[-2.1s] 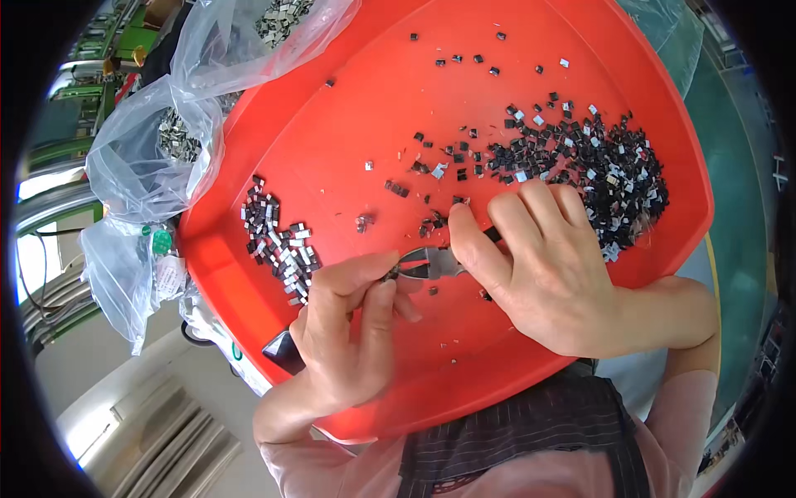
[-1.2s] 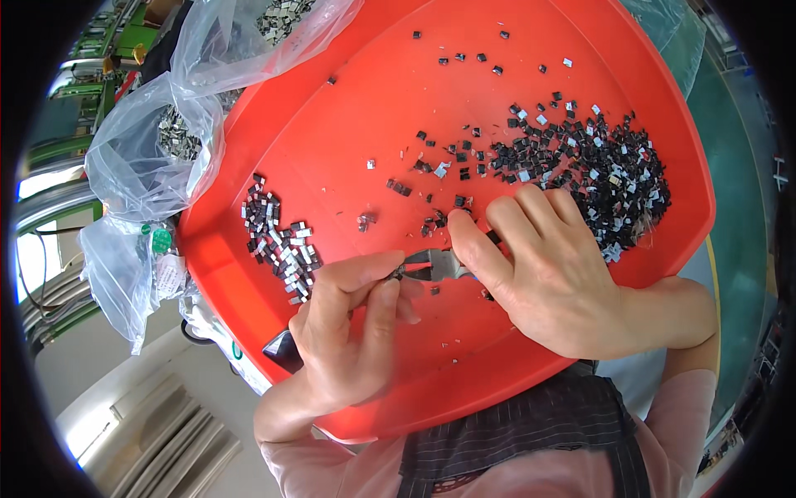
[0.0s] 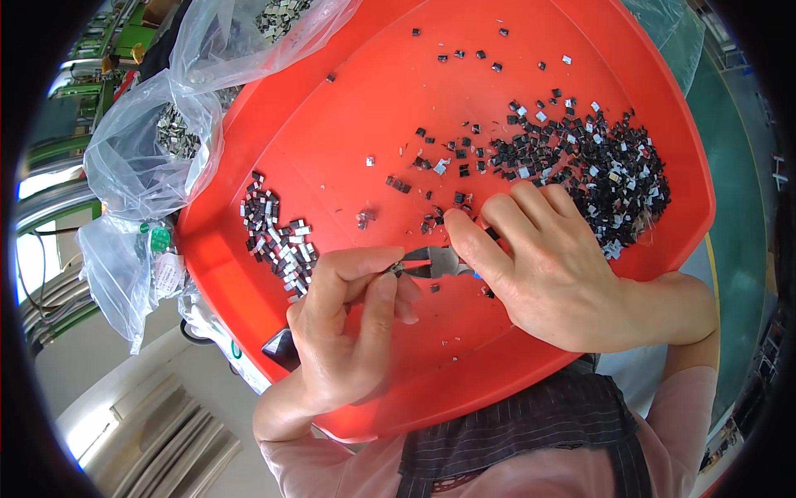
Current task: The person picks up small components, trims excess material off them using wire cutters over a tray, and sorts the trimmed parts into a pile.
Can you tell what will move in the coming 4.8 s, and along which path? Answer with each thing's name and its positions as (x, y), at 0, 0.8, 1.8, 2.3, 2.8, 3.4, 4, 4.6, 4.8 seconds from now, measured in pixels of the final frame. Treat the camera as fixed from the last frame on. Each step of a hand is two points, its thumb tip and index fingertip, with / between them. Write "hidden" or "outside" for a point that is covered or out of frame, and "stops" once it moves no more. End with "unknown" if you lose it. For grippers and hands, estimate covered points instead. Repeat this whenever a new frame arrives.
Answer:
wire cutters with blue and black handles: (465, 259) (466, 273) (467, 278) (466, 262) (472, 284) (472, 261) (467, 273) (470, 275) (468, 265)
left hand: (381, 278)/(388, 255) (377, 280)/(388, 258) (378, 281)/(385, 257) (390, 275)/(388, 249) (379, 276)/(387, 246) (376, 274)/(380, 250) (377, 276)/(392, 246) (370, 276)/(372, 241) (374, 273)/(370, 241)
right hand: (493, 258)/(458, 216) (474, 289)/(469, 258) (472, 301)/(476, 268) (483, 263)/(476, 236) (468, 315)/(484, 284) (501, 243)/(459, 215) (485, 273)/(475, 241) (482, 283)/(466, 251) (494, 268)/(454, 219)

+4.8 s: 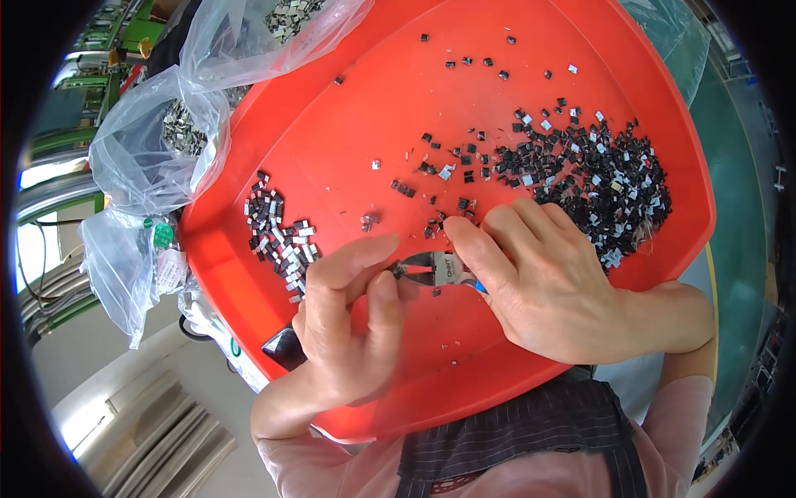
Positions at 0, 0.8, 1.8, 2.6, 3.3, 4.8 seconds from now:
left hand: (379, 274)/(376, 243) (386, 272)/(391, 258) (387, 269)/(397, 251) (392, 268)/(399, 249) (366, 262)/(388, 241) unknown
right hand: (497, 273)/(460, 224) (480, 277)/(472, 241) (470, 292)/(475, 260) (479, 282)/(477, 255) (510, 269)/(468, 230) (489, 262)/(464, 240)

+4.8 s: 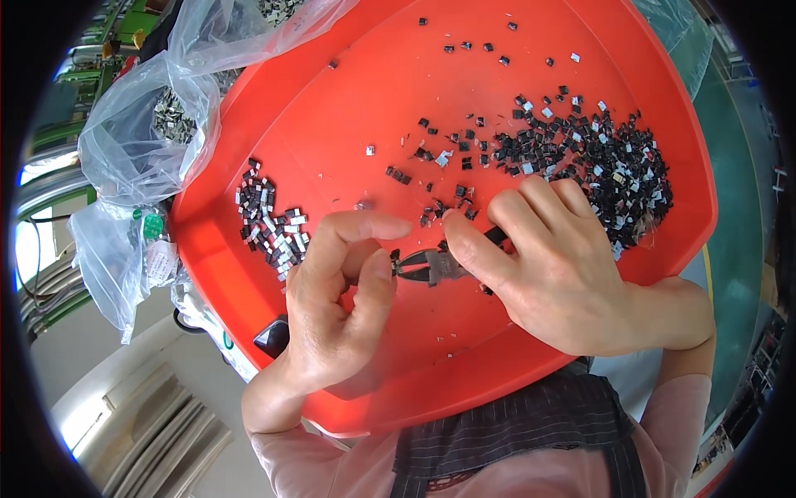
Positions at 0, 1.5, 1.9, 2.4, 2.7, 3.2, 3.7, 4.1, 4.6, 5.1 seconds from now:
wire cutters with blue and black handles: (465, 260) (464, 276) (474, 294) (474, 278) (487, 264) (511, 189) (556, 177) (564, 213) (527, 217) (529, 218)
small metal and black connector: hidden (392, 253) (396, 270) (392, 250) (402, 262) (401, 252) hidden hidden hidden hidden
pile of black and silver connectors: (270, 222) (270, 222) (270, 222) (270, 222) (270, 222) (270, 222) (270, 222) (270, 239) (272, 215) (277, 192)
right hand: (487, 252)/(462, 228) (449, 319)/(458, 286) (451, 343)/(469, 326) (456, 321)/(470, 319) (463, 306)/(469, 301) (472, 223)/(455, 154) (495, 197)/(500, 155) (499, 220)/(497, 186) (471, 235)/(472, 191) (479, 237)/(469, 194)

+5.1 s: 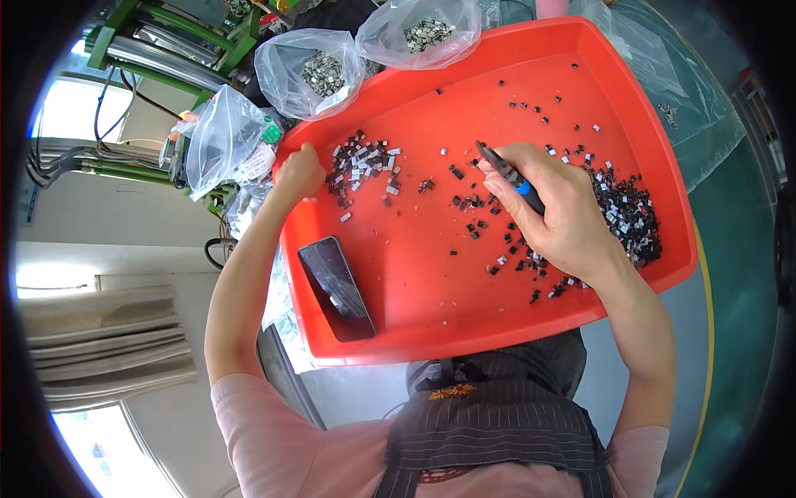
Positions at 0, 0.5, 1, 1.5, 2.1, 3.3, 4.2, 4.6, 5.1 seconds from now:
wire cutters with blue and black handles: (521, 186) (519, 181) (516, 174) (514, 175) (528, 157) (527, 165) (516, 200) (495, 207) (498, 206)
pile of black and silver connectors: (362, 166) (372, 160) (385, 150) (382, 143) stops
left hand: (313, 165)/(306, 160) (328, 186)/(324, 189) (354, 148)/(351, 149) (400, 166)/(394, 168) (434, 152)/(428, 143) (422, 167)/(417, 161) (442, 159)/(448, 156) (444, 173)/(444, 164) (450, 178)/(450, 161)
right hand: (490, 186)/(491, 164) (490, 183)/(494, 160) (491, 178)/(501, 159) (490, 183)/(498, 152) (504, 158)/(509, 137) (504, 165)/(509, 147) (498, 204)/(504, 187) (473, 214)/(479, 192) (474, 214)/(479, 189)

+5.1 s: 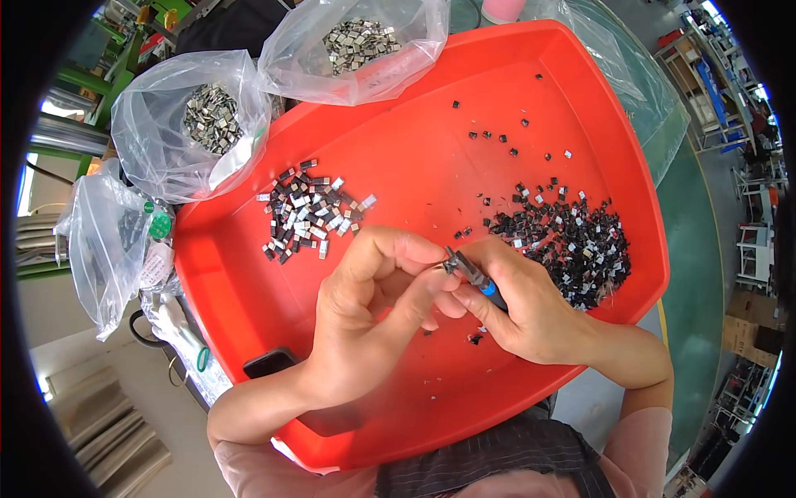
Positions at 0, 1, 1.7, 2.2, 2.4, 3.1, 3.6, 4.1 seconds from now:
left hand: (436, 281)/(434, 258) (430, 266)/(432, 251) (433, 262)/(435, 250) (438, 270)/(441, 260) (437, 267)/(438, 254) (423, 245)/(426, 250) (426, 267)/(426, 263) (430, 268)/(430, 264)
right hand: (458, 300)/(456, 264) (457, 299)/(462, 264) (461, 294)/(465, 265) (455, 297)/(468, 272) (450, 294)/(468, 273) (450, 293)/(463, 271) (448, 310)/(449, 286) (451, 312)/(452, 292)

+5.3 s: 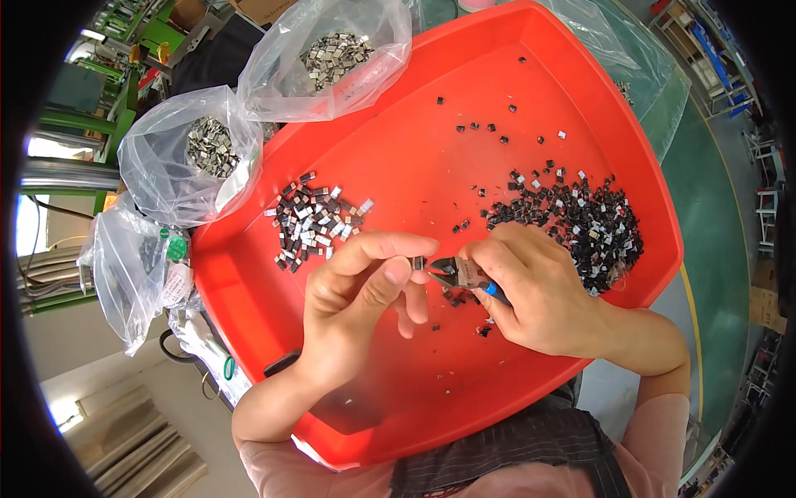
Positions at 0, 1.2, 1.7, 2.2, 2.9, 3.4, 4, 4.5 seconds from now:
wire cutters with blue and black handles: (486, 279) (486, 259) (485, 293) (483, 301) (491, 303) (493, 276) stops
small metal and black connector: (418, 263) (430, 264) (425, 277) (435, 281) (437, 284) (434, 268) (423, 262) (435, 267)
left hand: (397, 263)/(421, 244) (416, 268)/(421, 257) (405, 275)/(416, 262) (419, 280)/(427, 269) (429, 283)/(420, 263) (414, 270)/(419, 259) (417, 275)/(428, 243) (433, 288)/(432, 253)
right hand: (479, 290)/(473, 265) (506, 268)/(485, 235) (476, 302)/(479, 283) (465, 322)/(484, 301) (465, 335)/(475, 319) (471, 300)/(478, 283) (488, 281)/(487, 257) (500, 272)/(491, 252)

